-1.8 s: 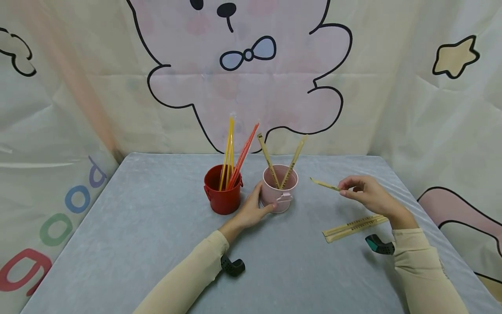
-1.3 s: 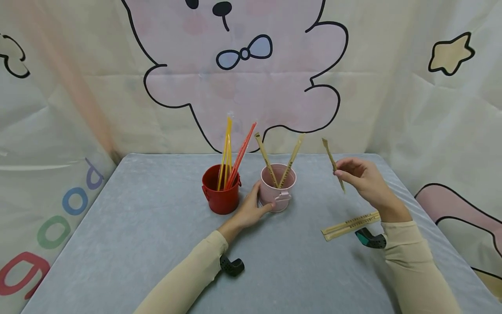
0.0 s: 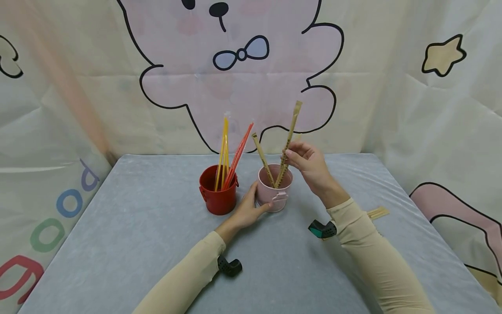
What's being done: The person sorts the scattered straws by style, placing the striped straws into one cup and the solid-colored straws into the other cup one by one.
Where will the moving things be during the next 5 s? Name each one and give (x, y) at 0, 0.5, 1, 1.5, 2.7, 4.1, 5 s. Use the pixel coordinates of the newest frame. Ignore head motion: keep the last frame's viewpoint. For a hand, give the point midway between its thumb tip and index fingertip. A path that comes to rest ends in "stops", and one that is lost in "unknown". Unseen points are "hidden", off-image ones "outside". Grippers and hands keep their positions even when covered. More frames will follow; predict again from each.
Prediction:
brown paper-wrapped straw: (289, 141) (273, 163) (286, 163) stops
brown paper-wrapped straw: (375, 211) (375, 211) (375, 211) (375, 211) (375, 211) (347, 219) (346, 193)
right hand: (291, 149) (280, 158) (294, 149) (315, 162) (357, 216) (354, 218) (353, 195)

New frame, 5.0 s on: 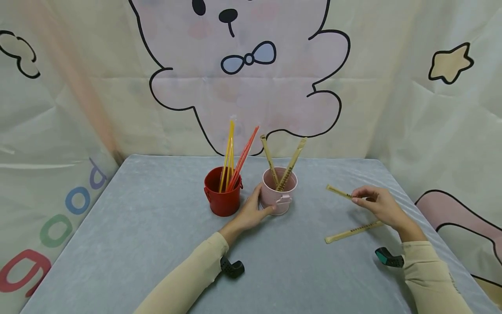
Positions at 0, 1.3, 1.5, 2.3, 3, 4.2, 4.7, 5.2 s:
brown paper-wrapped straw: (351, 197) (337, 167) (332, 161) (331, 137) (306, 151) (295, 161) stops
right hand: (357, 200) (341, 172) (337, 166) (331, 142) (306, 157) (311, 170) (321, 179) (334, 195)

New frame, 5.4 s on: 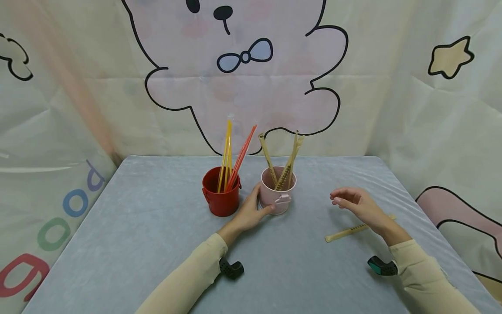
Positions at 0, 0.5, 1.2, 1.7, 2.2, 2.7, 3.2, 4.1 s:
brown paper-wrapped straw: (360, 229) (360, 229) (361, 230) (358, 231) (350, 213) (335, 204) (327, 198) (317, 176)
right hand: (338, 199) (352, 212) (361, 229) (361, 230) (355, 214) (342, 206) (333, 200) (321, 177)

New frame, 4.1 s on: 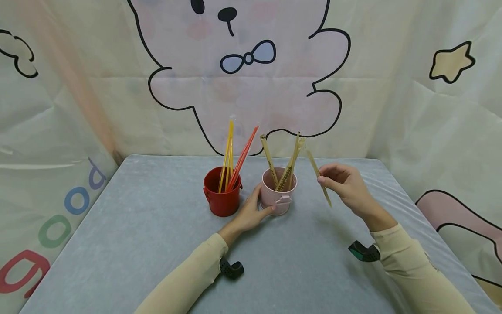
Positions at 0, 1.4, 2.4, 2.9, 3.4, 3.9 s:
brown paper-wrapped straw: (319, 177) (290, 148) (272, 156) (271, 161) stops
right hand: (322, 179) (291, 153) (277, 161) (279, 158) (286, 158) (296, 155)

